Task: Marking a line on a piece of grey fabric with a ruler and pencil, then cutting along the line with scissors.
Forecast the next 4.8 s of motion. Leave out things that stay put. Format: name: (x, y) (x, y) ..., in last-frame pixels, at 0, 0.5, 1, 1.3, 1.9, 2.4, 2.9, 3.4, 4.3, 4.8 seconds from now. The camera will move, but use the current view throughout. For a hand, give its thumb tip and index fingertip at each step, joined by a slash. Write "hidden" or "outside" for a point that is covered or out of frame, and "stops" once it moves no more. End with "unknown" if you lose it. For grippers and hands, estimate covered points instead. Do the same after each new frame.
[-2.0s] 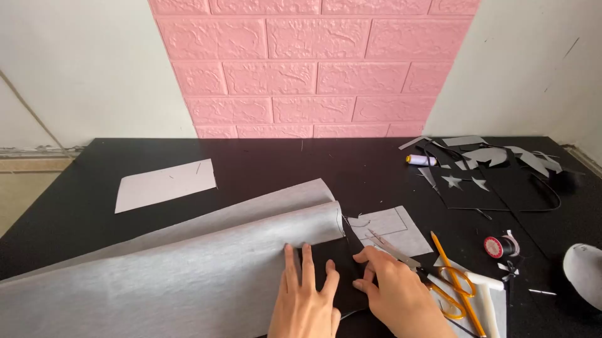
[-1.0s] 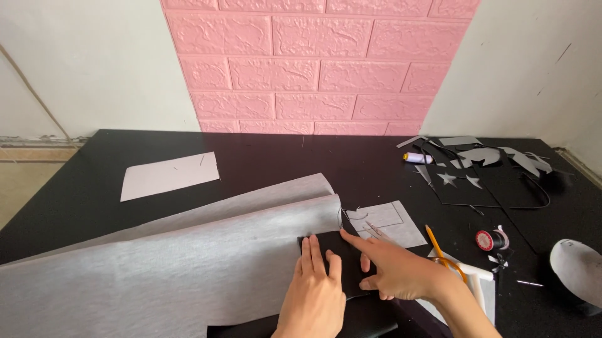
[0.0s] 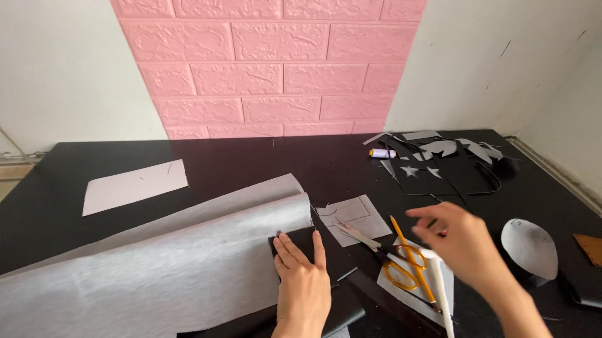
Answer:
yellow pencil: (415, 263) (412, 262) (421, 211) (360, 210) (295, 195) (258, 187) (263, 188) (263, 190) (259, 190) (306, 185)
left hand: (324, 272)/(316, 232) (320, 270)/(315, 232) (324, 271)/(316, 232) (325, 270)/(318, 233) (327, 268)/(311, 238) (333, 267)/(302, 240) (327, 267)/(303, 239) (327, 271)/(304, 242) (333, 268)/(301, 239) (324, 268)/(309, 232)
right hand: (417, 232)/(406, 216) (419, 228)/(388, 224) (419, 174)/(397, 182) (307, 211)/(304, 208) (249, 203)/(258, 227) (245, 220)/(271, 227) (240, 221)/(264, 228) (245, 224)/(270, 226) (242, 224)/(269, 222) (264, 199)/(277, 213)

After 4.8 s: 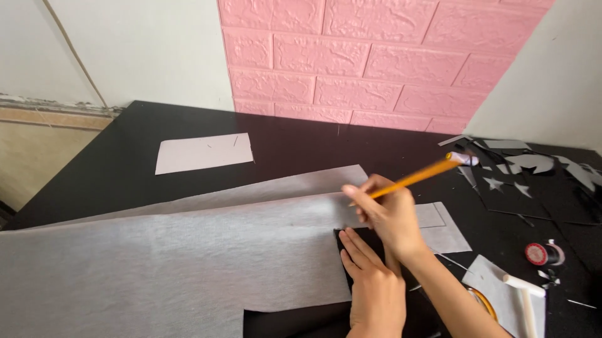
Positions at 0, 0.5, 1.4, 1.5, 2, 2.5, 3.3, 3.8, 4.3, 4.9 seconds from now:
black fabric square: (367, 260) (369, 259) (381, 264) (380, 265) (378, 265) (379, 265) (377, 263) (378, 264) (371, 258) (372, 260)
yellow pencil: (404, 182) (454, 267) (426, 285) (426, 286) (426, 285) (429, 285) (430, 288) (425, 285) (426, 292) (425, 294)
left hand: (391, 273)/(380, 231) (382, 270)/(383, 232) (356, 271)/(352, 229) (354, 270)/(350, 231) (354, 270)/(346, 232) (354, 270)/(346, 232) (350, 264)/(352, 234) (337, 271)/(375, 238) (390, 285)/(391, 251) (395, 286)/(387, 265)
right hand: (346, 189)/(358, 206) (436, 222)/(411, 222) (398, 288)/(424, 269) (398, 287)/(425, 271) (398, 287)/(423, 270) (404, 280)/(427, 270) (401, 280)/(430, 274) (402, 285)/(422, 271) (404, 280)/(427, 276) (408, 289)/(425, 278)

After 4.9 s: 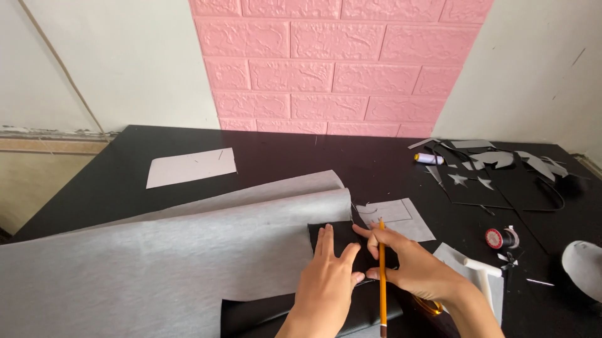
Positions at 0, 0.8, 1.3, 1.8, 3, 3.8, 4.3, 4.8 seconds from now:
yellow pencil: (383, 277) (387, 279) (395, 278) (399, 278) (394, 276) (370, 202) (330, 184) (327, 184)
left hand: (361, 275)/(353, 256) (356, 274)/(362, 246) (361, 274)/(361, 240) (361, 275)/(361, 241) (337, 273)/(354, 244) (350, 284)/(359, 244) (347, 279)/(350, 250) (344, 283)/(354, 243)
right hand: (369, 275)/(381, 262) (372, 281)/(384, 263) (374, 281)/(395, 261) (379, 279)/(398, 260) (371, 276)/(394, 260) (327, 179)/(318, 192) (293, 194)/(308, 221) (292, 194)/(308, 222)

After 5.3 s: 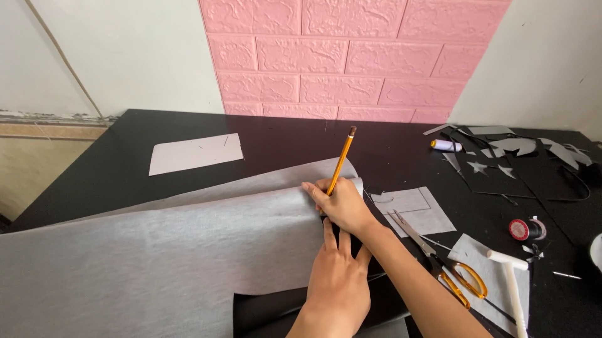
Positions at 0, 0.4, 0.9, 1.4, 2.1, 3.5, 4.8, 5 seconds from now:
black fabric square: (349, 246) (350, 250) (301, 255) (304, 250) (304, 250) (304, 251) (298, 254) (299, 254)
yellow pencil: (339, 170) (353, 163) (351, 161) (351, 162) (350, 161) (376, 277) (294, 177) (291, 176)
left hand: (364, 274)/(369, 236) (351, 283)/(368, 235) (291, 286)/(321, 243) (313, 270)/(324, 239) (316, 271)/(324, 240) (287, 267)/(299, 232) (293, 272)/(297, 238) (295, 270)/(296, 243)
right hand: (304, 184)/(326, 208) (319, 169)/(333, 191) (320, 169)/(332, 187) (319, 170)/(332, 188) (320, 171)/(332, 188) (328, 274)/(353, 250) (261, 191)/(275, 214) (260, 193)/(275, 214)

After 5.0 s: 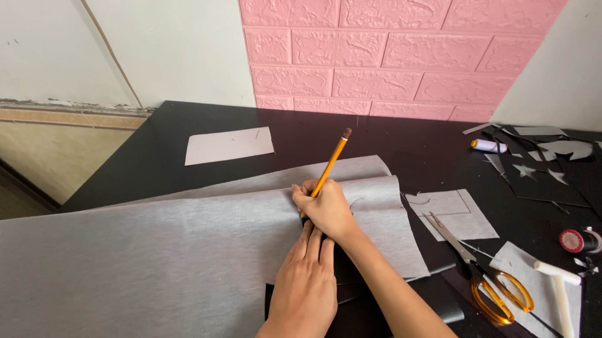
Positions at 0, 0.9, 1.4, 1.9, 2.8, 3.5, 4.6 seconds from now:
yellow pencil: (326, 172) (323, 171) (324, 171) (323, 172) (357, 170) (408, 205) (342, 241)
left hand: (327, 266)/(329, 239) (324, 264)/(329, 242) (324, 264)/(330, 248) (324, 264)/(330, 247) (318, 272)/(326, 232) (312, 269)/(323, 234) (302, 241)/(329, 235)
right hand: (294, 187)/(309, 209) (293, 189)/(311, 208) (294, 189)/(309, 210) (293, 189)/(311, 211) (316, 173)/(314, 194) (351, 188)/(339, 212) (304, 251)/(324, 275)

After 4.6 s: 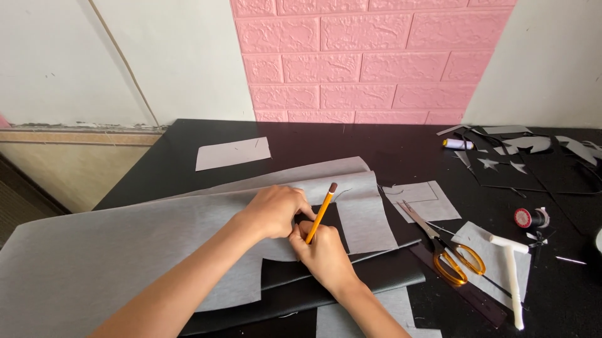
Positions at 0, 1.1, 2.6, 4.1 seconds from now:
black fabric square: (317, 230) (325, 229) (321, 258) hidden
yellow pencil: (319, 218) (452, 206) (443, 210) (461, 178)
left hand: (292, 226)/(315, 221) (302, 198)/(306, 190) (283, 200)/(292, 193) (282, 201)/(291, 194)
right hand: (292, 232)/(308, 250) (438, 199)/(435, 186) (324, 290)/(319, 259) (463, 191)/(467, 193)

